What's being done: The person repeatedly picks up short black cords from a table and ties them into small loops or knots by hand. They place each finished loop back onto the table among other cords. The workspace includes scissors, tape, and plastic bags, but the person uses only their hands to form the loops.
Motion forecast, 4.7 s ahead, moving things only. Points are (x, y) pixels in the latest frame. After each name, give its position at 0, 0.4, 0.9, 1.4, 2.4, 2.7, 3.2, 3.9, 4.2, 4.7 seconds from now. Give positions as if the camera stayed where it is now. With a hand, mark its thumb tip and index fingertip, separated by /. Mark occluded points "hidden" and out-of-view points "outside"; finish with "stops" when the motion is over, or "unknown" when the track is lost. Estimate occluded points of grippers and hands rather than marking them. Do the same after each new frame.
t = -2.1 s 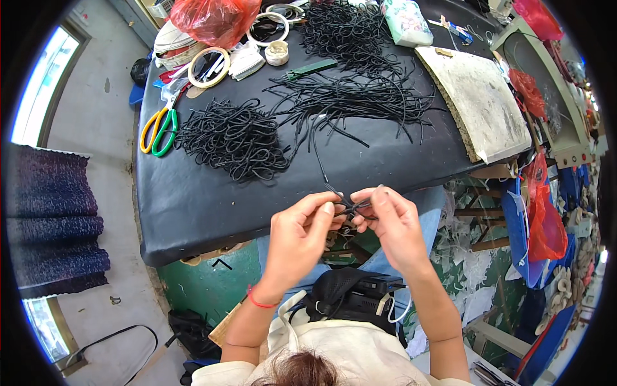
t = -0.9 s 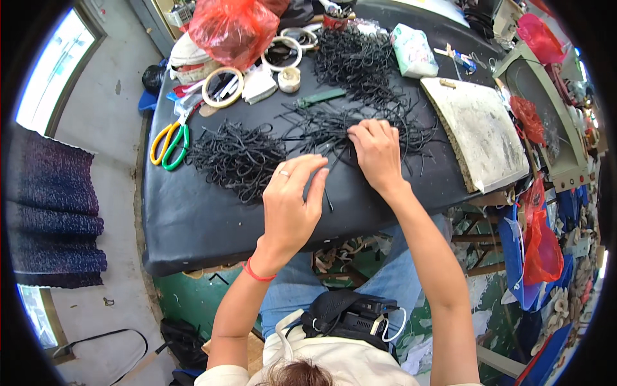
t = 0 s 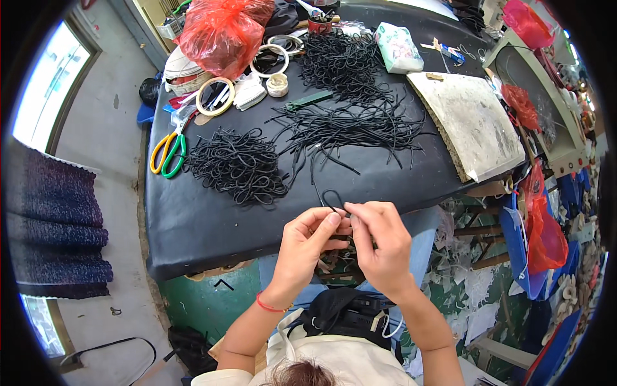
short black cord: (337, 206) (329, 212) (341, 223) (353, 232) (343, 232) (341, 229) (343, 230) (347, 236) (335, 230) (349, 240)
left hand: (335, 217)/(342, 216) (321, 214)/(328, 212) (334, 227)/(341, 226) (347, 248)/(350, 248) (335, 236)/(340, 224) (338, 236)/(335, 224) (338, 239)/(327, 217) (344, 247)/(343, 251) (337, 238)/(340, 238) (360, 248)/(360, 243)
right hand: (359, 219)/(358, 206) (352, 228)/(351, 215) (350, 227)/(352, 219) (362, 218)/(364, 210) (350, 248)/(342, 242) (346, 239)/(352, 238) (339, 235)/(349, 214) (351, 217)/(350, 223) (348, 207)/(351, 214) (367, 214)/(369, 230)

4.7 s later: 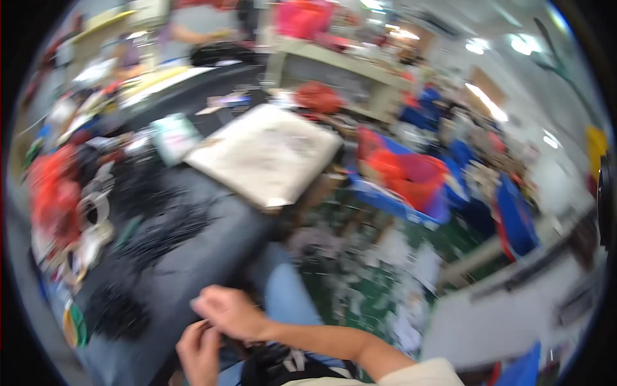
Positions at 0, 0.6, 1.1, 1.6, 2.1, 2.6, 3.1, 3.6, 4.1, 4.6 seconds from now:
short black cord: (205, 324) (207, 321) (205, 319) (203, 321) (190, 320) (200, 323) (200, 311) (201, 316) (195, 320) (197, 311)
left hand: (215, 325)/(216, 320) (207, 324)/(213, 321) (203, 326)/(211, 327) (198, 324)/(207, 324) (190, 317)/(196, 307) (204, 329)/(211, 326) (195, 317)/(197, 311) (199, 319)/(205, 318) (202, 321)/(203, 313) (199, 313)/(203, 309)
right hand: (202, 298)/(215, 307) (197, 306)/(207, 312) (212, 324)/(208, 320) (211, 320)/(207, 321) (212, 300)/(213, 297) (194, 310)/(197, 318) (208, 311)/(204, 304) (208, 317)/(203, 313) (200, 303)/(202, 304) (195, 295)/(199, 302)

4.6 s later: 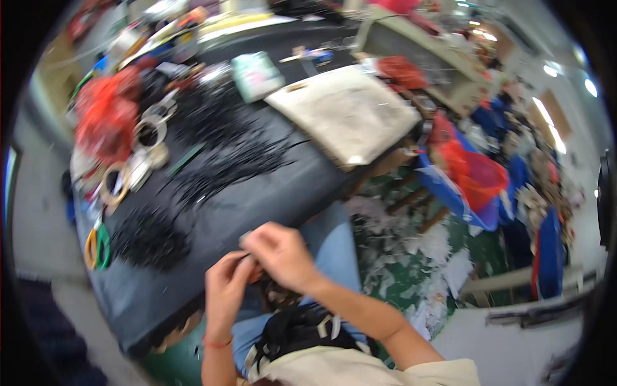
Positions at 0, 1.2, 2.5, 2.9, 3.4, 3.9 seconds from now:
short black cord: (246, 255) (246, 266) (223, 266) hidden hidden hidden
short black cord: hidden hidden hidden hidden (205, 248) (217, 253)
left hand: (247, 258)/(252, 254) (215, 264)/(243, 262) (210, 267)/(214, 261) (142, 235)/(125, 232) (205, 270)/(205, 258) (219, 262)/(228, 257)
right hand: (250, 237)/(250, 246) (259, 246)/(251, 254) (248, 241)/(244, 246) (221, 182)/(213, 176) (230, 240)/(208, 232) (230, 246)/(223, 239)

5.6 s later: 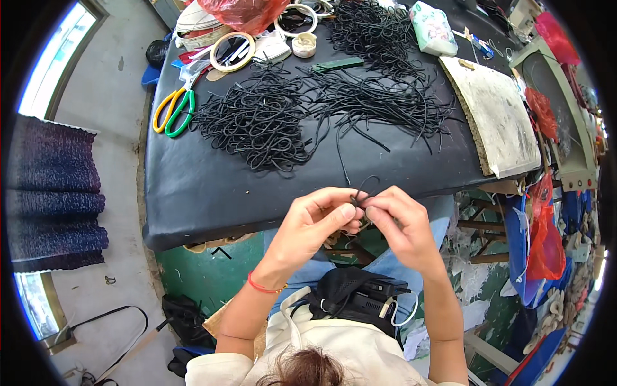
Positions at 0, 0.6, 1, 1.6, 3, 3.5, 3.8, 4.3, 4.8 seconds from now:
short black cord: (358, 200) (359, 201) (358, 211) (368, 221) (361, 213) (356, 191) (364, 205) (364, 210) (368, 212)
left hand: (351, 210)/(360, 196) (352, 208)/(353, 197) (356, 221)/(349, 191) (361, 231)/(364, 223) (362, 220)/(360, 199) (361, 193)/(367, 189) (365, 212)/(369, 212) (362, 214)/(366, 213) (368, 217)/(368, 214)
right hand: (372, 214)/(368, 207) (363, 211)/(368, 212) (363, 207)/(366, 205) (377, 198)/(373, 206) (382, 188)/(381, 206) (392, 188)/(392, 180) (378, 193)/(370, 197) (382, 185)/(370, 195) (377, 202)/(377, 210)

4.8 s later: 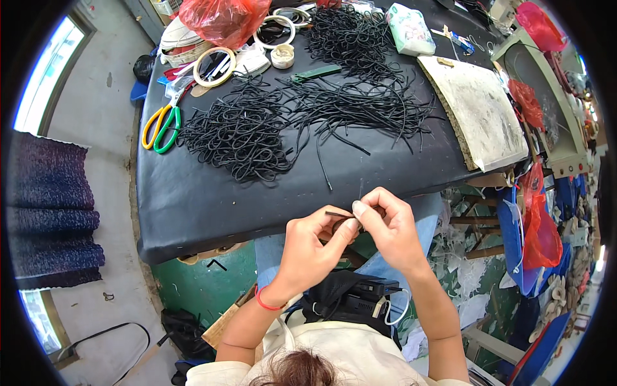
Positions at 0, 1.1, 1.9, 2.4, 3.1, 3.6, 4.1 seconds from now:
short black cord: (352, 215) (348, 208) (351, 206) (347, 207) (357, 213) (347, 206) (345, 201)
left hand: (352, 220)/(353, 217) (330, 207)/(343, 202) (346, 210)/(346, 208) (343, 209)/(343, 207) (352, 223)/(356, 209) (354, 210)/(360, 210) (338, 202)/(343, 195)
right hand: (361, 204)/(362, 212) (376, 193)/(356, 201) (357, 214)/(352, 208) (355, 214)/(350, 208) (366, 198)/(368, 214) (358, 198)/(351, 194) (379, 184)/(357, 191)

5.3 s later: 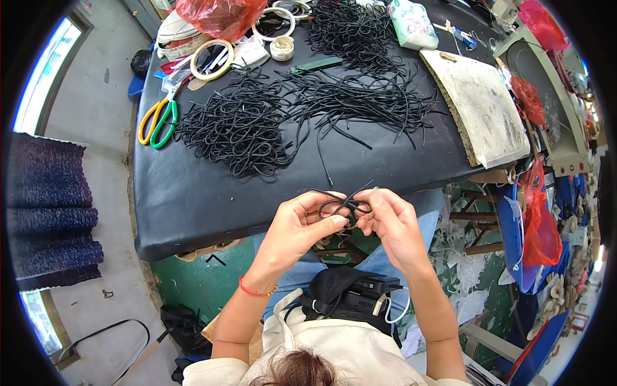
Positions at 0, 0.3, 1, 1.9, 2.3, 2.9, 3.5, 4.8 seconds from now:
short black cord: (346, 203) (347, 208) (225, 129) hidden hidden hidden hidden hidden
short black cord: hidden hidden hidden (372, 115) (372, 187) (343, 179) (352, 193) (354, 196)
left hand: (341, 211)/(344, 198) (342, 210)/(344, 203) (241, 132)/(232, 131) (333, 109)/(338, 102) (337, 196)/(343, 201) (338, 184)/(348, 179) (347, 197)/(354, 200) (345, 205)/(344, 191)
right hand: (372, 195)/(357, 200) (353, 215)/(350, 209) (365, 121)/(365, 113) (397, 144)/(398, 131) (406, 189)/(404, 172) (356, 198)/(356, 186) (365, 198)/(367, 188) (357, 209)/(359, 208)

